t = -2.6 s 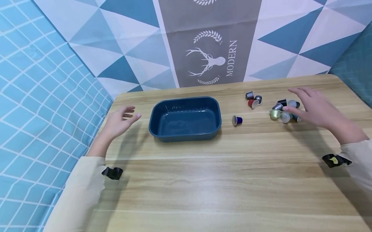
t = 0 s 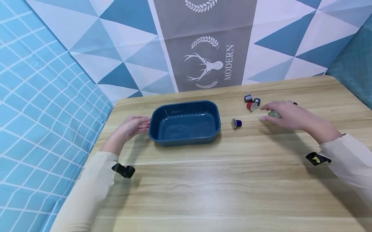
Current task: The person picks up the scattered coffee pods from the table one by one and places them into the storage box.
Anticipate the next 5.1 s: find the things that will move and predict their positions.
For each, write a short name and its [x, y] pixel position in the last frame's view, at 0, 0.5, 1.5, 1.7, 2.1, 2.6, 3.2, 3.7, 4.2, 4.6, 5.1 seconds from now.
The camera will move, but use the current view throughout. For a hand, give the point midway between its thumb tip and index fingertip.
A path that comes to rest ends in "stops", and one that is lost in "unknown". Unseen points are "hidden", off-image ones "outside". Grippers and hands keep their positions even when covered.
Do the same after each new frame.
dark blue storage box: [185, 124] [185, 124] [189, 126] [190, 127] [191, 129] [195, 130] [198, 131] stops
left hand: [146, 118] [148, 120] [152, 123] [152, 124] [153, 125] [155, 127] [158, 129] stops
right hand: [259, 114] [255, 116] [240, 123] [237, 124] [234, 125] [232, 127] [233, 128] stops

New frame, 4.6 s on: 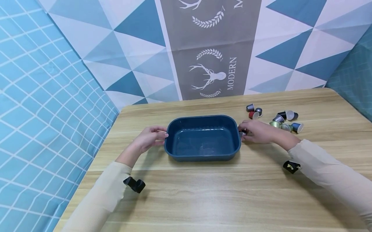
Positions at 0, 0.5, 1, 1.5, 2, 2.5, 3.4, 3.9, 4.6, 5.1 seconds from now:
indigo coffee pod: [243, 133] [243, 132] [244, 132] [245, 130] [246, 128] [242, 126] [235, 123] [229, 120] [218, 118] [212, 119]
right hand: [238, 136] [238, 135] [239, 135] [240, 132] [241, 129] [239, 127] [232, 124] [226, 122] [215, 120] [209, 120]

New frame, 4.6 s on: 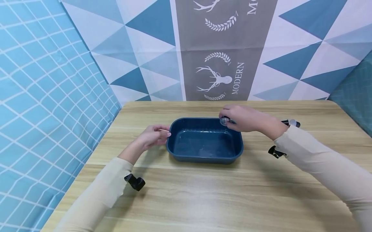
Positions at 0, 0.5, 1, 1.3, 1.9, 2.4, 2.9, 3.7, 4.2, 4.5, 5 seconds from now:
indigo coffee pod: [224, 121] [217, 121] [213, 121] [212, 121] [205, 123] [197, 126] [190, 129] [183, 133] [182, 135] stops
right hand: [221, 122] [214, 122] [210, 122] [207, 122] [200, 124] [192, 127] [185, 130] [178, 134] [177, 137] stops

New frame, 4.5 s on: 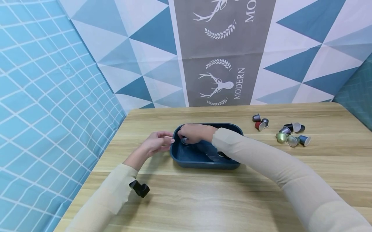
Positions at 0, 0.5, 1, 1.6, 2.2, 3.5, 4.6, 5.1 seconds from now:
right hand: [180, 142] [179, 142] [181, 141] [184, 137] [193, 132] [211, 129] [232, 128] [244, 127]

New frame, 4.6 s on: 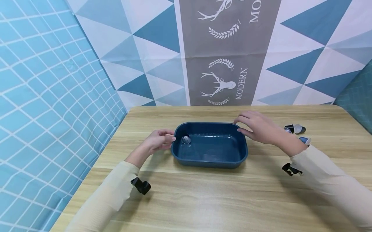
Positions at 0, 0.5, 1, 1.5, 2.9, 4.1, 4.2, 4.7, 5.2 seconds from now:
green-gold coffee pod: hidden hidden hidden hidden [280, 140] [272, 136] [270, 135] [267, 134] [265, 132]
right hand: [234, 127] [246, 127] [259, 131] [269, 133] [277, 143] [268, 139] [267, 139] [262, 136] [261, 134]

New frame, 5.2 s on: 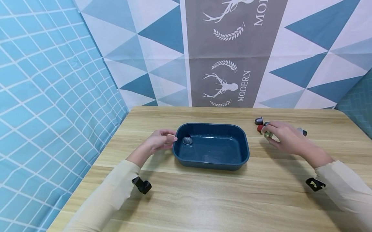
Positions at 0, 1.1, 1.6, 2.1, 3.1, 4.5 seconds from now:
green-gold coffee pod: [268, 134] [261, 129] [257, 127] [253, 127] [243, 124] [235, 124]
right hand: [264, 136] [256, 131] [252, 129] [248, 128] [238, 127] [230, 126]

